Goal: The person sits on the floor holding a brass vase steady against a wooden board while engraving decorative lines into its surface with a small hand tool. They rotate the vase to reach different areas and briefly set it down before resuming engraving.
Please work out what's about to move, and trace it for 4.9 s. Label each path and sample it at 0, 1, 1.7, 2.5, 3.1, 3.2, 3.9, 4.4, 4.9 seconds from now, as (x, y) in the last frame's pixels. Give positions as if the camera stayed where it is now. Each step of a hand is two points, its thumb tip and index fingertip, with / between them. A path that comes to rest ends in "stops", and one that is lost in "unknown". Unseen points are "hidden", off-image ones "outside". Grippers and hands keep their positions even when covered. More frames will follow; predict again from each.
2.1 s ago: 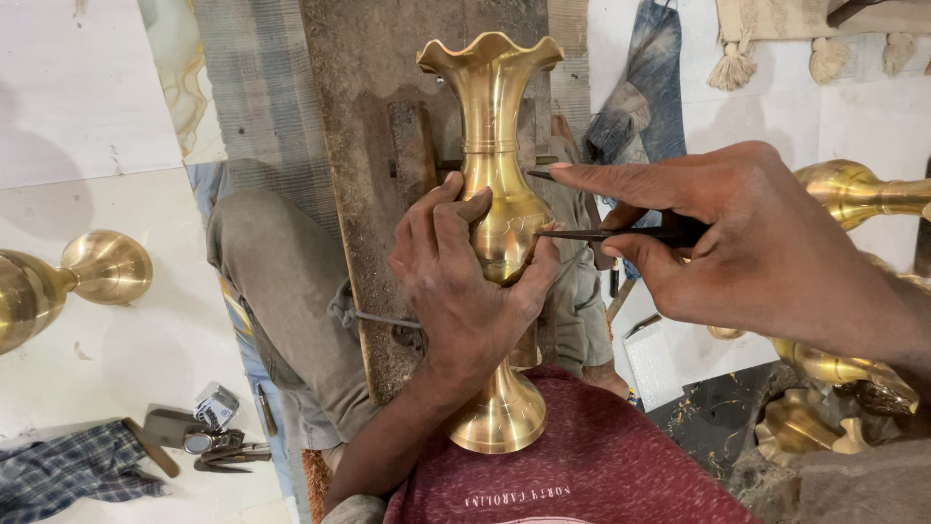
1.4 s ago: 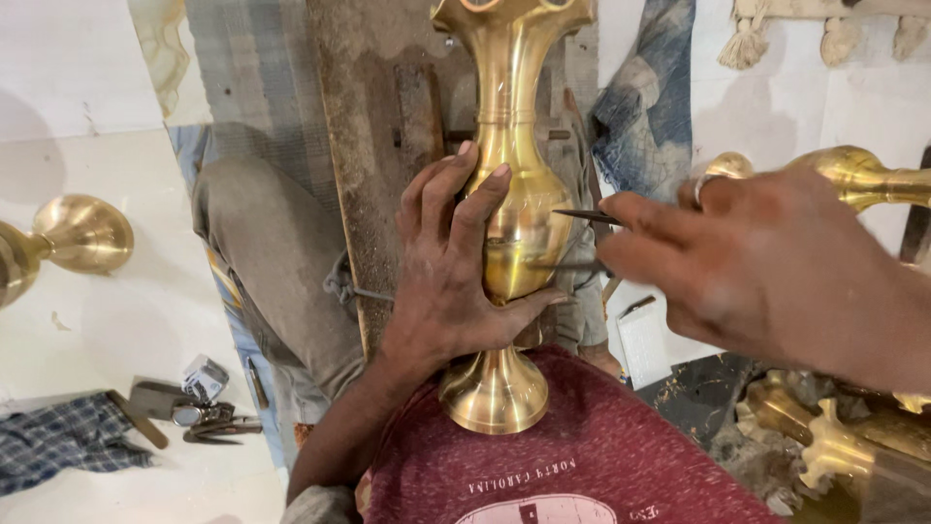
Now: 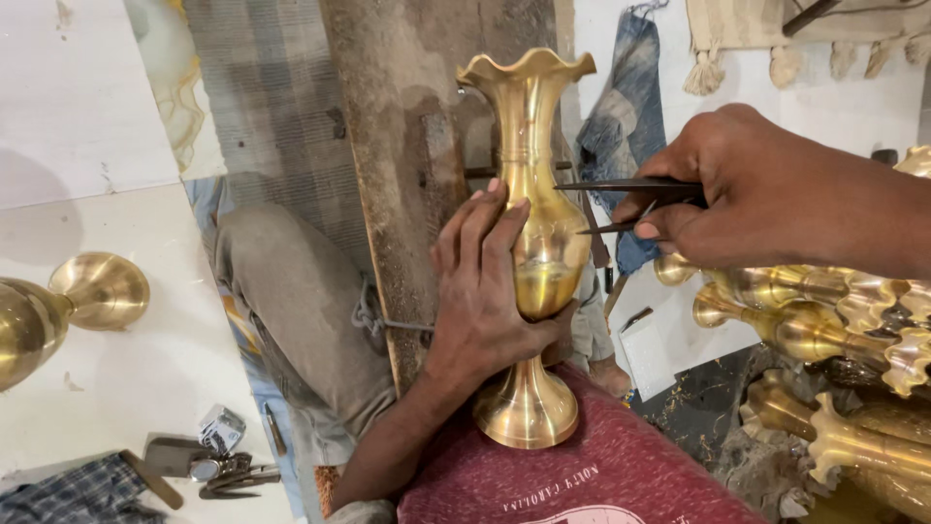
dark metal engraving dividers: (647, 201) (611, 252) (576, 261) (599, 281) (607, 288) (610, 290) (621, 274) (570, 228) (578, 225)
left hand: (570, 306)/(518, 202) (566, 310)/(518, 206) (569, 317)/(512, 202) (569, 321)/(512, 204) (568, 320)/(506, 201) (568, 320)/(507, 201) (564, 324)/(508, 206) (561, 313)/(502, 202) (556, 308)/(506, 196)
right hand: (663, 231)/(654, 230) (685, 267)/(640, 249) (616, 328)/(621, 290) (626, 318)/(611, 268) (617, 344)/(558, 301) (618, 341)/(566, 309) (632, 300)/(656, 264) (617, 238)/(665, 189) (630, 225)/(687, 179)

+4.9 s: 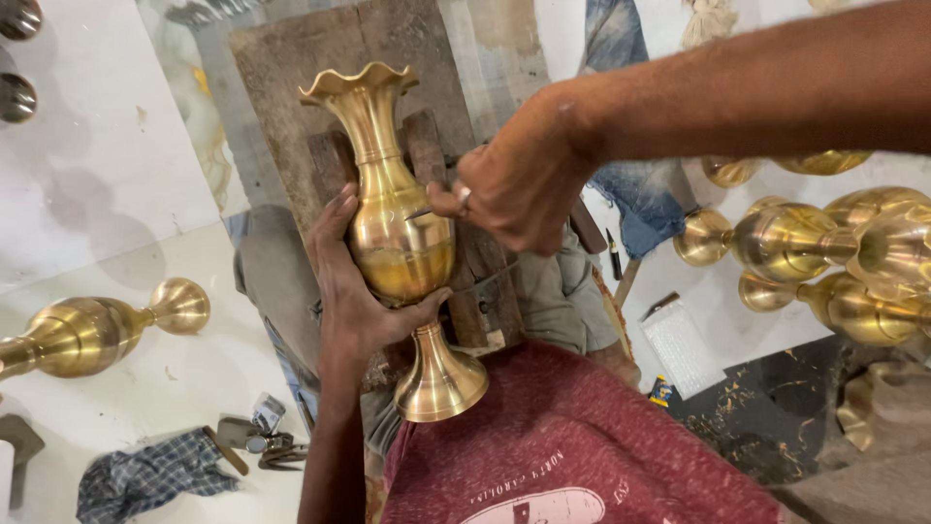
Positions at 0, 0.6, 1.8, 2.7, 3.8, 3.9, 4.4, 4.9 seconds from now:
dark metal engraving dividers: (429, 213) (535, 188) (538, 261) (510, 224) (463, 251) (460, 268) (493, 278) (511, 243)
left hand: (451, 292)/(350, 196) (435, 286)/(334, 219) (443, 266)/(334, 209) (446, 253)/(365, 214) (460, 314)/(365, 214) (459, 315)/(368, 216) stops
right hand: (498, 206)/(524, 152) (542, 171)/(532, 110) (497, 276)/(511, 200) (487, 261)/(467, 178) (509, 249)/(477, 245) (509, 269)/(475, 260) (522, 272)/(515, 259) (545, 264)/(515, 242)

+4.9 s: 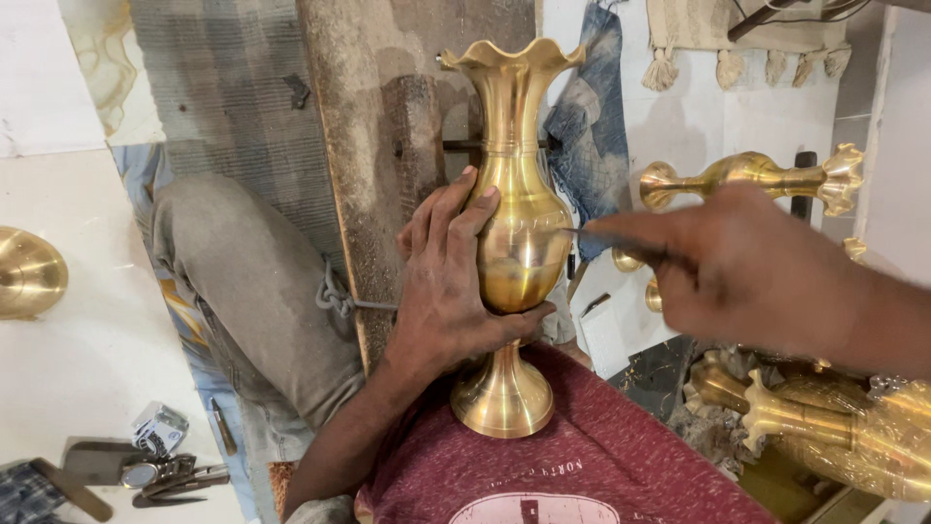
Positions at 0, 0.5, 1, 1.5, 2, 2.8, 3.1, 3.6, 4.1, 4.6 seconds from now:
brass vase with fluted rim: (519, 240) (518, 238) (509, 239) (507, 242) (510, 243) (516, 243) (524, 245) (541, 238) (573, 234) (592, 243)
dark metal engraving dividers: (618, 243) (638, 219) (567, 258) (557, 253) (561, 258) (594, 280) (596, 277) (600, 274) (555, 234) (548, 233)
left hand: (544, 318)/(489, 192) (547, 316)/(488, 194) (547, 315)/(486, 195) (548, 317)/(486, 196) (541, 314)/(487, 195) (545, 321)/(483, 195) (546, 317)/(480, 199) (538, 319)/(484, 198) (541, 314)/(480, 202) (521, 319)/(457, 200)
right hand: (665, 268)/(620, 242) (655, 248)/(621, 229) (607, 328)/(572, 253) (590, 325)/(581, 264) (599, 327)/(583, 266) (624, 315)/(592, 271) (600, 332)/(547, 292) (610, 334)/(654, 273) (600, 243)/(651, 203) (599, 240)/(618, 215)

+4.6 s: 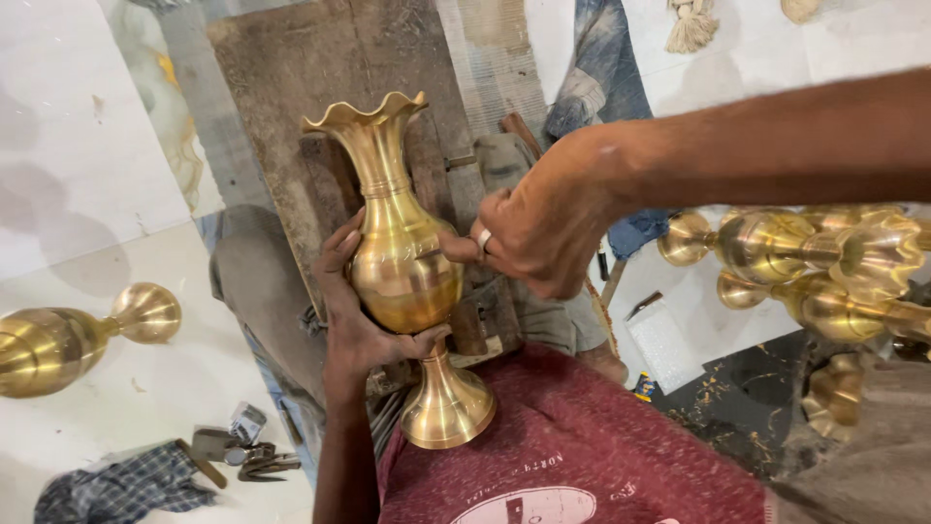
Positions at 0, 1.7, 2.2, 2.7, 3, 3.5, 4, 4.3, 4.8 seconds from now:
brass vase with fluted rim: (404, 266) hidden hidden (83, 438) (18, 492) stops
brass vase with fluted rim: (800, 141) (800, 141) (798, 137) (764, 108) (781, 32) (435, 192) (426, 201) (430, 229) (438, 233)
dark metal engraving dividers: (439, 252) (691, 218) (861, 117) (866, 95) (760, 62) outside outside (423, 63) (532, 231)
right hand: (498, 252)/(515, 224) (647, 205)/(679, 187) (846, 125)/outside (872, 44)/outside outside outside (328, 20)/outside (376, 62)/(388, 14) (516, 251)/(522, 204)

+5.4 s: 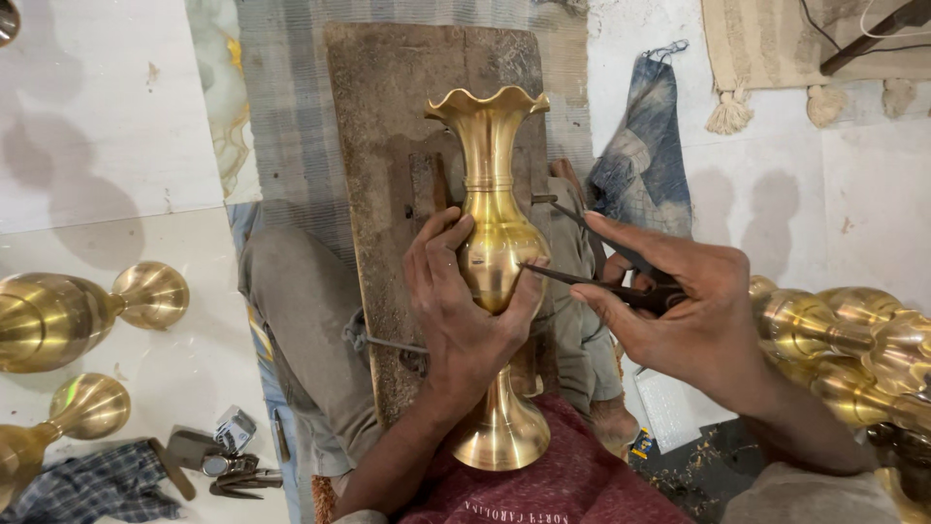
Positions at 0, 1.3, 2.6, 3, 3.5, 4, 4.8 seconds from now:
dark metal engraving dividers: (626, 277) (621, 249) (578, 307) (566, 307) (601, 243) (598, 244) (567, 247)
left hand: (535, 271)/(466, 221) (540, 276)/(471, 226) (546, 339)/(472, 225) (543, 332)/(468, 224) (539, 274)/(469, 230) (539, 275)/(470, 231) (539, 336)/(464, 229)
right hand: (582, 298)/(592, 216) (579, 285)/(565, 196) (600, 313)/(644, 306) (599, 316)/(571, 293) (585, 279)/(524, 216) (580, 282)/(519, 219) (587, 282)/(580, 274)

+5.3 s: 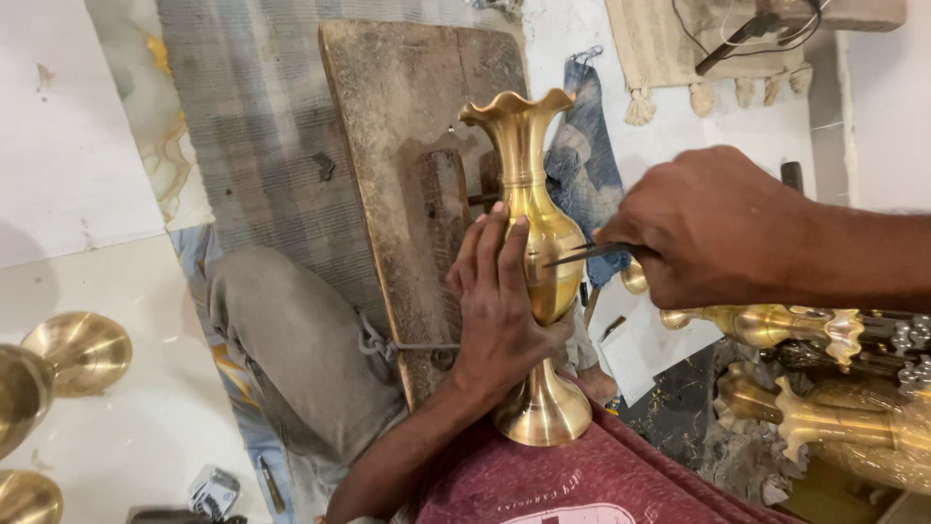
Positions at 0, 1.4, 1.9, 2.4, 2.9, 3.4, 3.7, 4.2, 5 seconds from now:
dark metal engraving dividers: (594, 250) (590, 285) (567, 275) (559, 268) (577, 281) (601, 298) (603, 293) (623, 235) (628, 238)
left hand: (566, 314)/(519, 221) (569, 313)/(511, 228) (574, 312)/(502, 226) (571, 315)/(503, 225) (575, 308)/(502, 225) (563, 321)/(502, 226) (565, 317)/(501, 225) (564, 323)/(495, 225) (564, 297)/(562, 248)
right hand: (677, 239)/(633, 247) (659, 322)/(625, 264) (608, 327)/(603, 302) (601, 324)/(610, 318) (617, 327)/(639, 300) (638, 328)/(628, 284) (640, 311)/(620, 273) (649, 219)/(595, 192) (599, 246)/(612, 222)

